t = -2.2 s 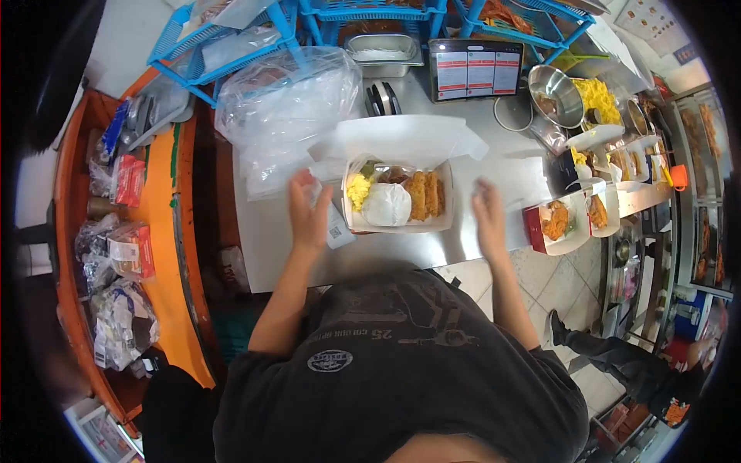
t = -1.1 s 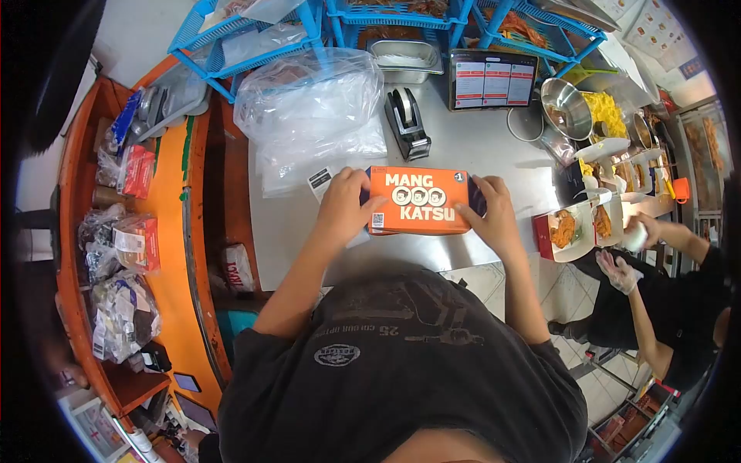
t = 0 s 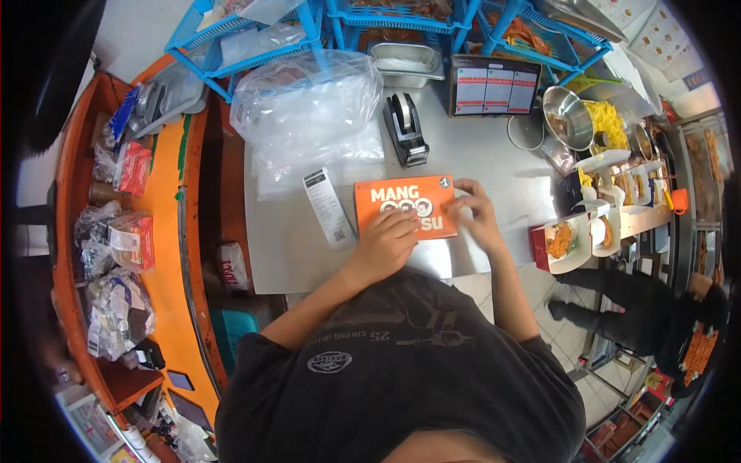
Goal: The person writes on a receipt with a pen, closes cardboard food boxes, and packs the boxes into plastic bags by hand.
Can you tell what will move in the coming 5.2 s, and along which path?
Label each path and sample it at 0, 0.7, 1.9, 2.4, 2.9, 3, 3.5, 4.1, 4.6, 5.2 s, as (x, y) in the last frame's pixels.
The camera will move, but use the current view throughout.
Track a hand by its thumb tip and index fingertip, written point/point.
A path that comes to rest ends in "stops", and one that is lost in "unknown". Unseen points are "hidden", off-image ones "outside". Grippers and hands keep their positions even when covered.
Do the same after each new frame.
orange Mang Katsu box with rice, egg and sauce packet: (600, 188) (600, 188) (600, 188) (606, 183) (587, 198) (585, 198) (618, 190) (584, 204) (574, 234) (358, 245)
red food box with fried chicken and sauce packet: (562, 243) (562, 243) (550, 240) (508, 178) stops
left hand: (414, 245)/(415, 236) (394, 242)/(391, 243) (408, 241)/(405, 232) (408, 241)/(404, 232) (503, 213)/(507, 195) (566, 201)/(573, 171) (623, 151)/(616, 150) (619, 171)/(613, 165) (522, 160)/(536, 139) (332, 136)/(340, 124)
right hand: (450, 210)/(448, 191) (437, 164)/(439, 162) (568, 260)/(572, 258) (572, 190)/(582, 191) (575, 221)/(579, 228) (574, 218)/(571, 223) (588, 206)/(577, 206) (573, 211)/(564, 212) (521, 258)/(529, 234) (471, 148)/(469, 129)

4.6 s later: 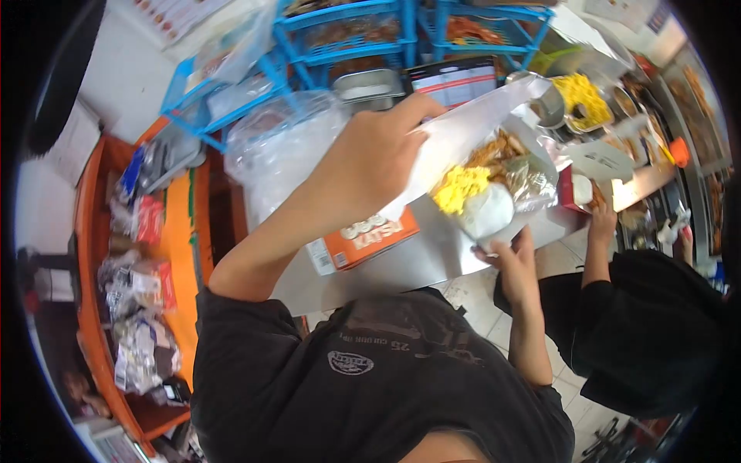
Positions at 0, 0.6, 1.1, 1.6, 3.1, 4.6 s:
orange Mang Katsu box with rice, egg and sauce packet: (492, 185) (329, 233) (340, 223) (353, 221) (361, 223) (349, 223)
left hand: (423, 136)/(437, 114) (291, 163)/(296, 152) (302, 172)/(301, 167) (324, 242)/(306, 217) (327, 234)/(313, 227) (361, 259)/(356, 255)
right hand: (495, 240)/(502, 216) (394, 143)/(389, 127) (403, 141)/(393, 134) (411, 219)/(415, 183) (413, 194)/(434, 179) (380, 159)/(383, 164)

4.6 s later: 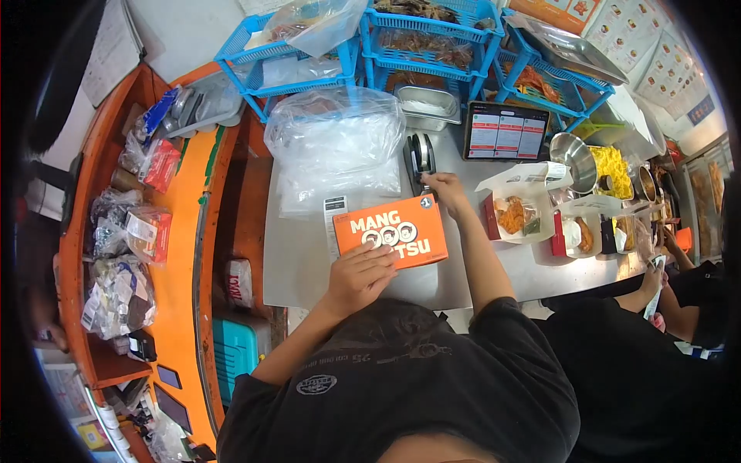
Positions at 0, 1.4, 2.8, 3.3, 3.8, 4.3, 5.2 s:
orange Mang Katsu box with rice, egg and sauce packet: (390, 234) (390, 234) (390, 234) (400, 233) (366, 228) (387, 194) (429, 237)
left hand: (393, 273)/(390, 269) (392, 273)/(397, 251) (349, 247)/(339, 229) (332, 226)/(360, 217) (303, 192)/(332, 190) (321, 147)/(353, 154) (250, 257)/(236, 253)
right hand: (423, 179)/(423, 184) (410, 275)/(460, 235) (429, 261)/(427, 246) (457, 208)/(430, 213) (428, 242)/(404, 231) (444, 220)/(430, 211) (305, 282)/(297, 269)

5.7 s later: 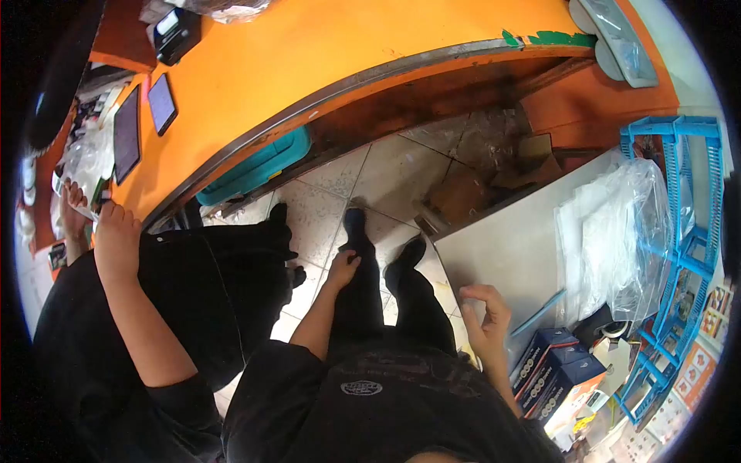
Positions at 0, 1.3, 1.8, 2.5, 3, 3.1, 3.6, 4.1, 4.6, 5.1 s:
orange Mang Katsu box with katsu strips, rice and egg: (553, 376) (553, 376) (553, 376) (553, 376) (553, 376) (553, 376) (545, 362) (531, 341) (531, 312) hidden
orange Mang Katsu box with rice, egg and sauce packet: (575, 384) (575, 384) (575, 384) (575, 384) (575, 384) (575, 384) (601, 436) (592, 372) (578, 361) (598, 392)
orange Mang Katsu box: (533, 368) (533, 368) (533, 368) (533, 368) (533, 368) (533, 368) (533, 368) (533, 368) (533, 368) (542, 355)
clear plastic bag: (622, 241) (623, 245) (562, 254) (523, 289) (558, 331) (558, 331) (558, 331) (510, 248) (509, 285) (542, 327)
left hand: (359, 259)/(353, 252) (626, 201)/(633, 199) (535, 208)/(554, 179) (499, 299)/(546, 264) (588, 357)/(586, 329) (617, 367)/(614, 349) (631, 415)/(642, 386) (516, 264)/(548, 240) (477, 325)/(528, 258) (562, 295)/(565, 293)
right hand: (466, 302)/(467, 292) (614, 339)/(623, 333) (543, 299)/(580, 271) (518, 331)/(524, 321) (564, 447)/(556, 436) (552, 435)/(542, 418) outside/(578, 430) (572, 394)/(552, 355) (544, 372)/(526, 351) (532, 375)/(573, 367)

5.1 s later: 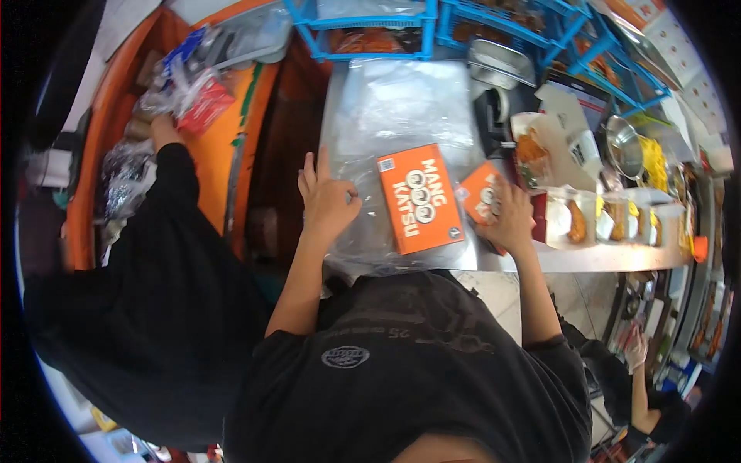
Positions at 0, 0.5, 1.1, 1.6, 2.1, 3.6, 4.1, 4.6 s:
orange Mang Katsu box: (486, 203) (356, 226) (353, 202) (355, 208) (357, 200) hidden hidden hidden
red food box with fried chicken and rice: (567, 220) (567, 220) (567, 220) (567, 220) (567, 220) (567, 224) (555, 235) (547, 185)
clear plastic bag: (370, 220) (339, 225) (349, 202) (343, 217) (349, 202) (393, 199) stops
left hand: (346, 197)/(353, 191) (318, 202)/(326, 167) (311, 201)/(309, 158) (322, 177)/(319, 170) (326, 233)/(320, 203) (503, 207)/(508, 145) (524, 173)/(535, 169) (606, 200)/(608, 191)
right hand: (480, 227)/(501, 177) (354, 239)/(384, 154) (338, 216)/(360, 179) (333, 215)/(330, 178) (339, 223)/(342, 203) (573, 247)/(581, 250) (558, 262)/(566, 250) (572, 249)/(564, 254)

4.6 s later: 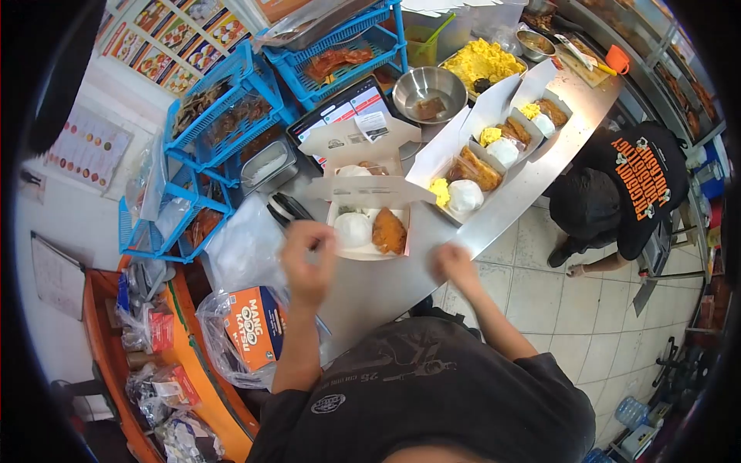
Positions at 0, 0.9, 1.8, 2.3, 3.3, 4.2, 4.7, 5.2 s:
orange Mang Katsu box with glazed chicken, rice and egg: (465, 185) (484, 206) (363, 307) (365, 306) (373, 297) (323, 302) stops
left hand: (336, 237)/(333, 228) (407, 250)/(412, 232) (321, 264)/(320, 260) (331, 276)/(325, 265) (353, 328)/(353, 312) (343, 320)/(338, 314) stops
right hand: (440, 249)/(437, 260) (505, 221)/(497, 212) (392, 245)/(384, 238) (396, 257)/(387, 241) (415, 315)/(406, 300) (302, 222)/(311, 219) (314, 238)/(320, 236) (314, 232)/(319, 228)

